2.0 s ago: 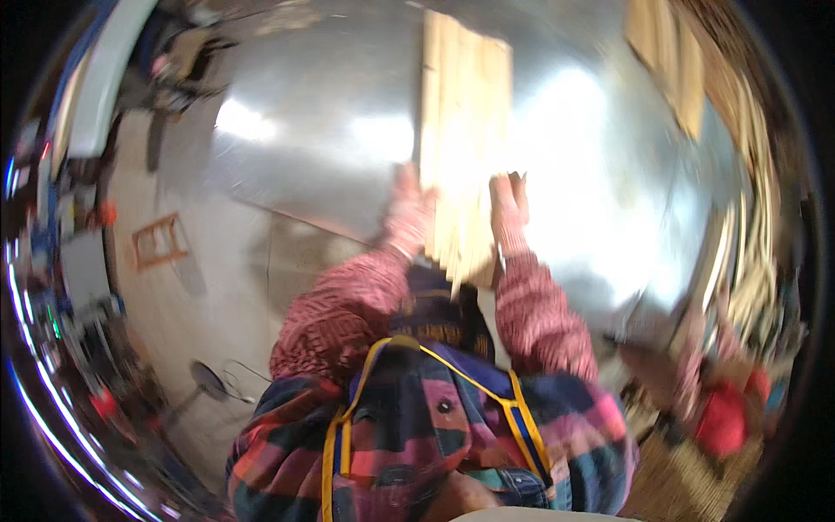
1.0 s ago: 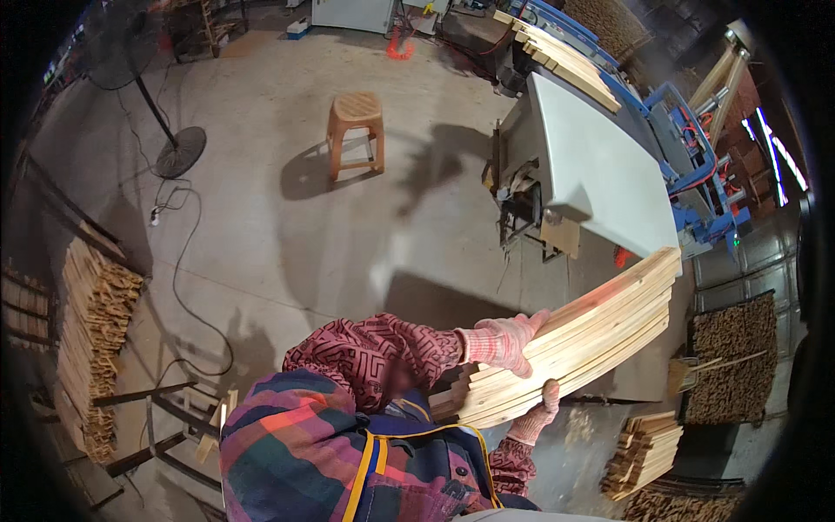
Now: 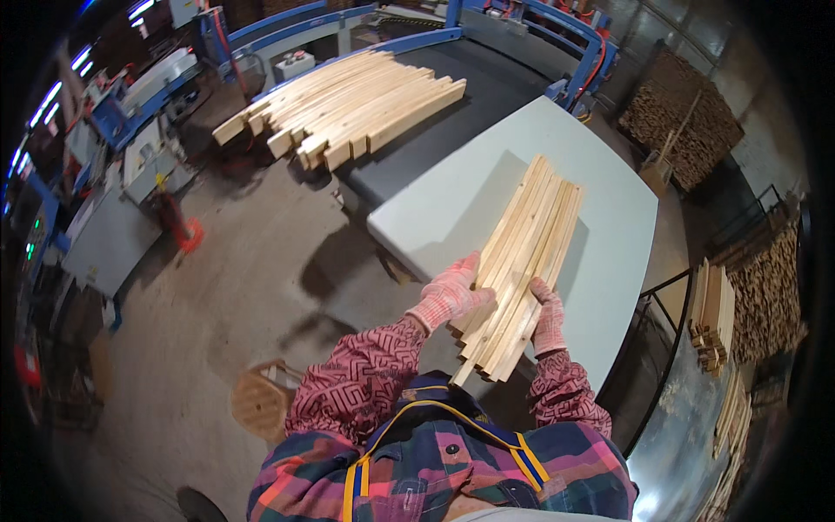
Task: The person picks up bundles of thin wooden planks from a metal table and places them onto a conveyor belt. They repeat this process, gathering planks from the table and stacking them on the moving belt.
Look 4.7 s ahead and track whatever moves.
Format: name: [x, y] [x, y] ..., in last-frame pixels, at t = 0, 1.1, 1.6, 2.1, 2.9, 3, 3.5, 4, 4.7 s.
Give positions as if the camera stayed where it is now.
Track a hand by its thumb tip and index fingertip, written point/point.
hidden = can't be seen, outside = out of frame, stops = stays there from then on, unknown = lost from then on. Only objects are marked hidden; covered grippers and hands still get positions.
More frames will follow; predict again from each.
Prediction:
narrow bundle of pale wooden planks: [521, 264] [394, 128] stops
single knotted wooden plank: hidden [456, 207] [489, 284] [515, 258] [498, 166] stops
brown plastic stool: [265, 398] [265, 398] [265, 398] [265, 398] [265, 398] [265, 398] [327, 371] [327, 375] [445, 320]
left hand: [492, 290]/[475, 252] [319, 131]/[328, 112] [342, 121]/[354, 106] [321, 77]/[319, 70] [323, 230]/[342, 205] [323, 254]/[347, 238] [323, 250]/[347, 248] [321, 251]/[339, 244] [357, 249]/[369, 240]
right hand: [538, 276]/[536, 272] [439, 195]/[457, 209] [482, 282]/[512, 307] [479, 288]/[509, 288] [387, 376]/[403, 398] [340, 402]/[341, 417] [320, 354]/[318, 366] [322, 359]/[317, 357] [437, 295]/[442, 302]

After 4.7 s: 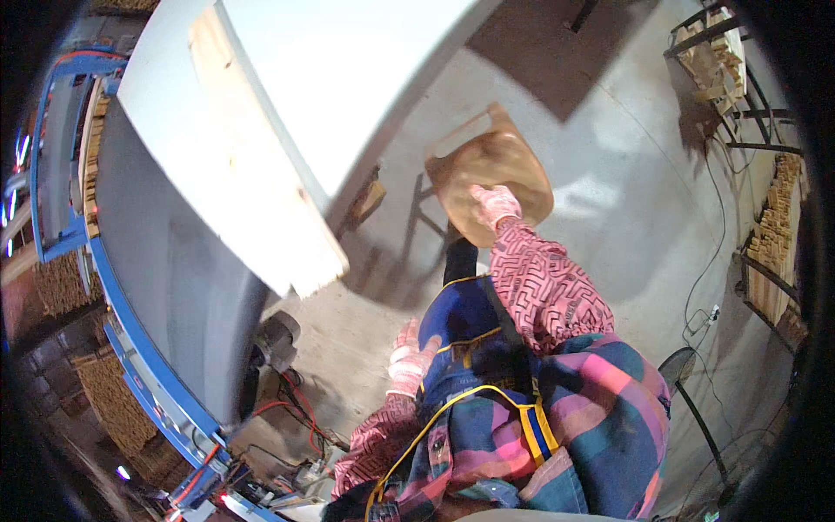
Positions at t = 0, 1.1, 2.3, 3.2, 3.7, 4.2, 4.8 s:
brown plastic stool: [489, 176] [416, 79] stops
left hand: [438, 341]/[412, 319] [457, 222]/[442, 215] outside outside outside unknown
right hand: [475, 201]/[481, 190] [545, 201]/[557, 204] [693, 99]/[692, 102] unknown

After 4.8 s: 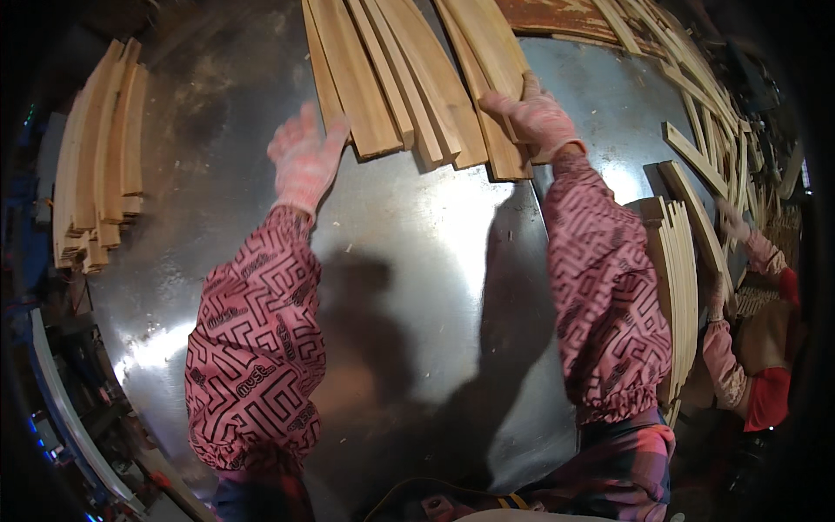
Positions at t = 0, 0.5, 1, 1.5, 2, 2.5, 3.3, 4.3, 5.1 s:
small bunch of wooden planks: [372, 72] [399, 61] [377, 59] [301, 150] [305, 154] [326, 140] [366, 225] stops
small bunch of wooden planks: [487, 65] [497, 73] [494, 63] [499, 43] [514, 47] [355, 135] [366, 154] hidden hidden
long wooden plank with splintered edge: hidden hidden hidden hidden hidden [373, 137] [515, 294] [458, 506] [464, 511]
left hand: [348, 133]/[311, 109] [447, 97]/[392, 41] [394, 104]/[356, 48] [326, 254]/[274, 206] [331, 250]/[278, 202] [369, 225]/[300, 185] [512, 399]/[501, 356] outside/[456, 517] outside/[453, 519]
right hand: [492, 92]/[533, 77] [484, 100]/[531, 77] [502, 116]/[535, 82] [512, 136]/[549, 89] [540, 119]/[556, 76] [377, 242]/[368, 217] [514, 402]/[497, 410] outside outside/[491, 519]

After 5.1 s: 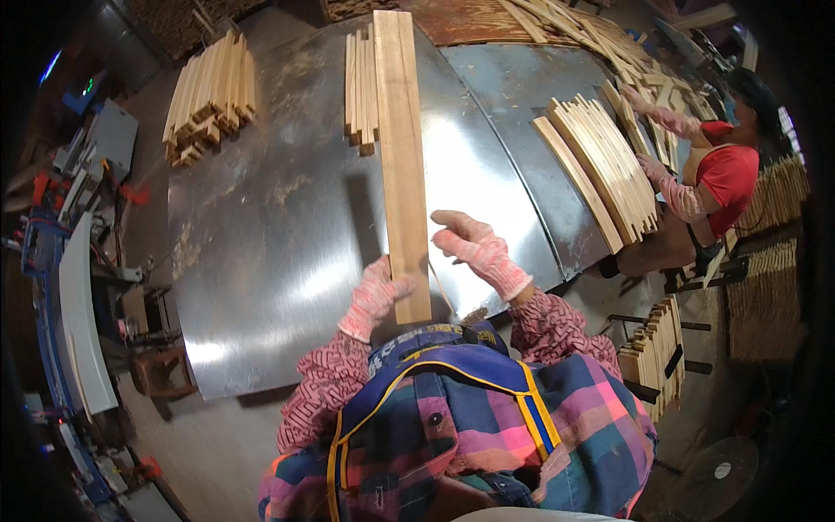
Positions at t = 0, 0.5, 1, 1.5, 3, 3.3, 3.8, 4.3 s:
long wooden plank with splintered edge: [402, 163] [410, 156] [446, 182] [436, 205] [400, 174] [399, 176] [396, 183] [452, 138]
left hand: [415, 281]/[413, 254] [420, 298]/[422, 273] [437, 304]/[443, 273] [428, 292]/[435, 266] [431, 286]/[433, 267] [432, 286]/[436, 261] [430, 279]/[431, 258] [445, 223]/[429, 220]
right hand: [438, 237]/[435, 221] [429, 235]/[422, 230] [447, 145]/[442, 135] [455, 129]/[435, 134] [434, 256]/[426, 251] [438, 256]/[430, 254] [436, 250]/[425, 250] [454, 226]/[457, 240]

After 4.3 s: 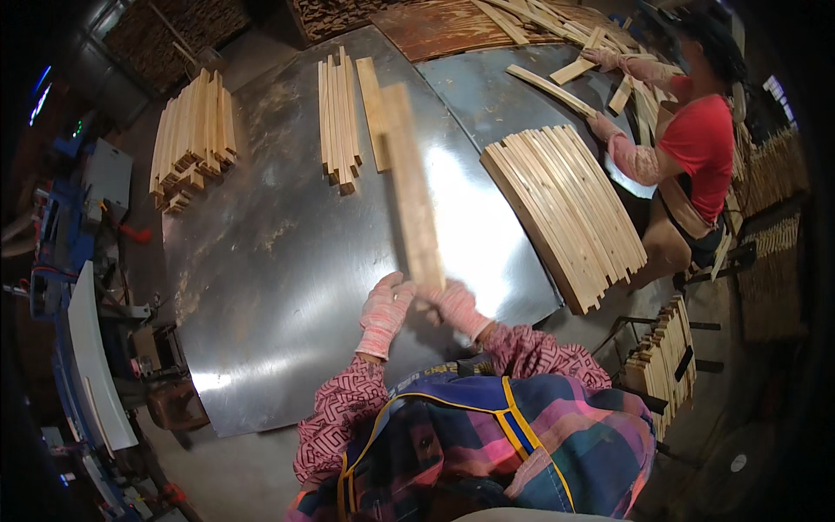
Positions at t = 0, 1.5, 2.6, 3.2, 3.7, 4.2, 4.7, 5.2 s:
small bunch of wooden planks: [338, 120] [232, 115] hidden hidden hidden hidden hidden hidden
single tan wooden plank: [373, 112] [254, 107] hidden hidden hidden hidden hidden hidden
wide bundle of pale wooden planks: [565, 211] [565, 211] [545, 193] [494, 218] [385, 242] [398, 238] [395, 258] [398, 255]
left hand: [410, 286]/[397, 278] [270, 144]/[244, 130] [503, 273]/[494, 239] [434, 252]/[415, 235] [340, 289]/[314, 288] [341, 289]/[317, 294] [326, 295]/[305, 300] [310, 272]/[324, 280]
right hand: [419, 290]/[425, 301] [259, 118]/[263, 116] [621, 172]/[637, 176] [550, 237]/[569, 254] [447, 237]/[469, 233] [479, 226]/[489, 216] [483, 254]/[486, 243] [460, 191]/[465, 183]

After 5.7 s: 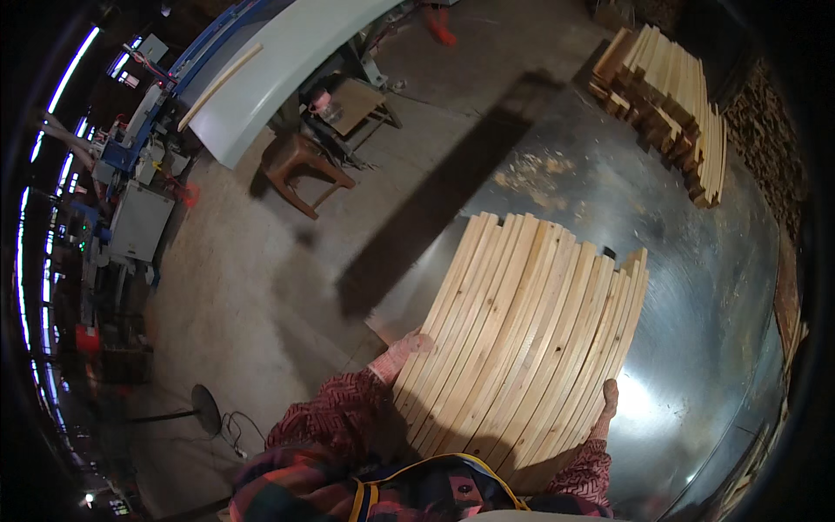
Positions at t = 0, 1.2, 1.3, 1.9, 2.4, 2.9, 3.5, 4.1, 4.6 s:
single knotted wooden plank: [219, 84] [219, 84] [219, 84] [261, 193] [305, 192] [287, 183] [268, 178] [281, 177] [276, 191]
wide bundle of pale wooden planks: [515, 342] [432, 241] [441, 246] [413, 233] [410, 232] [402, 221] [424, 188] stops
left hand: [428, 341]/[434, 344] [371, 199]/[362, 185] [366, 203]/[355, 185] [339, 213]/[334, 196] [319, 249]/[326, 233] [315, 253]/[330, 238] [280, 207]/[291, 195] [264, 208]/[276, 201] [274, 211]/[292, 214]
right hand: [619, 367]/[604, 351] [528, 229]/[518, 220] [517, 222]/[511, 217] [530, 256]/[533, 248] [530, 267]/[539, 264] [512, 252]/[503, 242] [524, 195]/[528, 205] [515, 219]/[522, 214] [516, 217]/[535, 214]

